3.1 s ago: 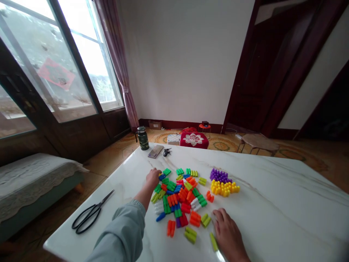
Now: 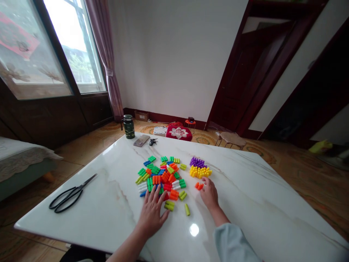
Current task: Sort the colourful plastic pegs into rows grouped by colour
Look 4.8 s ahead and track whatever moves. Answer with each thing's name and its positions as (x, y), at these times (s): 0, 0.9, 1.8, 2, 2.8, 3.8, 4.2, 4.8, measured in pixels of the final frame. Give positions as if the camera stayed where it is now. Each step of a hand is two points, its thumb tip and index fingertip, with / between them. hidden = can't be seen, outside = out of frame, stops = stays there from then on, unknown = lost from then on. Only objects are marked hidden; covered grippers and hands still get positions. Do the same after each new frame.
orange peg block: (199, 186) (194, 177) stops
orange peg block: (165, 177) (165, 177) (165, 177) (164, 177) (199, 182) (199, 180) stops
right hand: (203, 188)/(201, 179) (193, 182)/(192, 181) (182, 182)/(179, 179) (166, 181)/(164, 172) (203, 184)/(200, 180) (200, 182)/(200, 178) (201, 185)/(201, 181) (196, 211)/(193, 207)

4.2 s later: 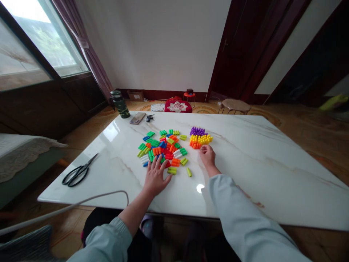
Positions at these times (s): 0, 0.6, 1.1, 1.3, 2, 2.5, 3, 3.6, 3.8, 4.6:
left hand: (170, 174)/(168, 161) (171, 174)/(168, 161) (171, 174)/(168, 160) (171, 174)/(168, 160) (173, 148)/(176, 141) (178, 145)/(181, 142) (182, 165)/(175, 150) (182, 166)/(180, 153) stops
right hand: (202, 151)/(202, 148) (198, 173)/(195, 170) (197, 173)/(195, 170) (197, 173)/(195, 170) (198, 173)/(195, 170) (198, 174)/(195, 170) (198, 173)/(196, 170) (189, 161)/(185, 156) (190, 157)/(188, 155) (208, 147)/(207, 142)

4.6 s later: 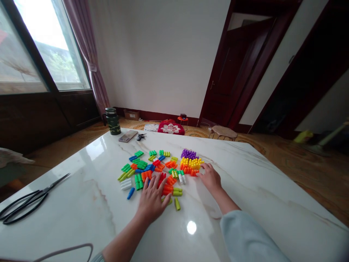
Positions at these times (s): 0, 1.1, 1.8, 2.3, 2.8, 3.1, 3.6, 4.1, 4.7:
left hand: (170, 194)/(168, 178) (169, 193)/(167, 178) (166, 193)/(169, 189) (169, 194)/(178, 177) (167, 192)/(167, 180) (167, 192)/(166, 181) stops
right hand: (199, 172)/(198, 166) (197, 182)/(196, 181) (190, 188)/(187, 186) (190, 188)/(187, 187) (187, 189)/(183, 177) (178, 181)/(177, 172) (192, 181)/(190, 174) (199, 179)/(196, 173) (196, 180)/(192, 177)

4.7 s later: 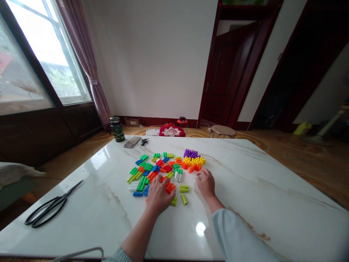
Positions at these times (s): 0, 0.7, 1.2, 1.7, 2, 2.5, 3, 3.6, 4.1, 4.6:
orange peg block: (170, 188) (170, 189) (177, 186) (181, 186) (184, 184) (192, 179) (194, 182) (200, 178) (193, 176) (193, 176)
left hand: (173, 188)/(170, 180) (174, 190)/(176, 184) (178, 189)/(182, 182) (173, 193)/(174, 186) (166, 172)/(170, 171) (184, 204)/(183, 189) (179, 213)/(181, 194) (178, 212)/(181, 195) stops
right hand: (199, 177)/(196, 175) (189, 181)/(186, 175) (180, 191)/(179, 183) (183, 187)/(182, 184) (186, 187)/(184, 182) (194, 182)/(191, 177) (195, 182)/(197, 175) (205, 180)/(202, 174) (201, 178)/(202, 174) (193, 179)/(190, 170)

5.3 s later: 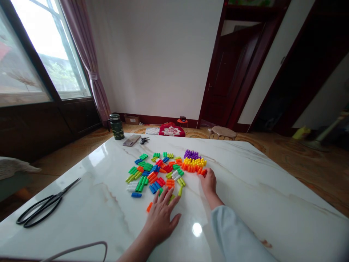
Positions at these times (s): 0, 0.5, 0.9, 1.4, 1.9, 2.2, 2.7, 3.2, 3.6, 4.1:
orange peg block: (179, 161) (179, 161) (179, 161) (179, 161) (183, 168) (185, 173) (190, 181) (189, 183) (193, 179) (189, 172)
green peg block: (181, 172) (181, 172) (181, 172) hidden hidden hidden (188, 187) (190, 197) stops
right hand: (200, 174)/(203, 171) (199, 173)/(202, 168) (199, 175)/(198, 171) (168, 169)/(166, 166) (177, 158)/(174, 162) (175, 158)/(173, 159) (200, 181)/(193, 181) (187, 188)/(189, 181) (192, 180)/(195, 178) (191, 176)/(192, 177)

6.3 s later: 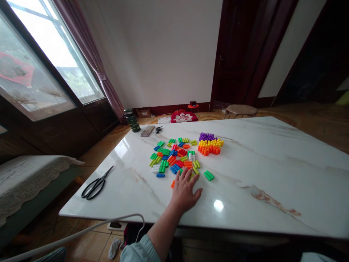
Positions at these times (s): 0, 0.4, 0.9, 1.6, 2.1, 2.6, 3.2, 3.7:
green peg block: (209, 175) (209, 175) (209, 175) (207, 174) (195, 165) stops
left hand: (202, 190)/(200, 176) (202, 191)/(200, 176) (202, 191)/(200, 175) (201, 190)/(200, 175) (196, 186)/(197, 173) (183, 147)/(188, 141) (184, 144)/(187, 142) (187, 168)/(189, 161)

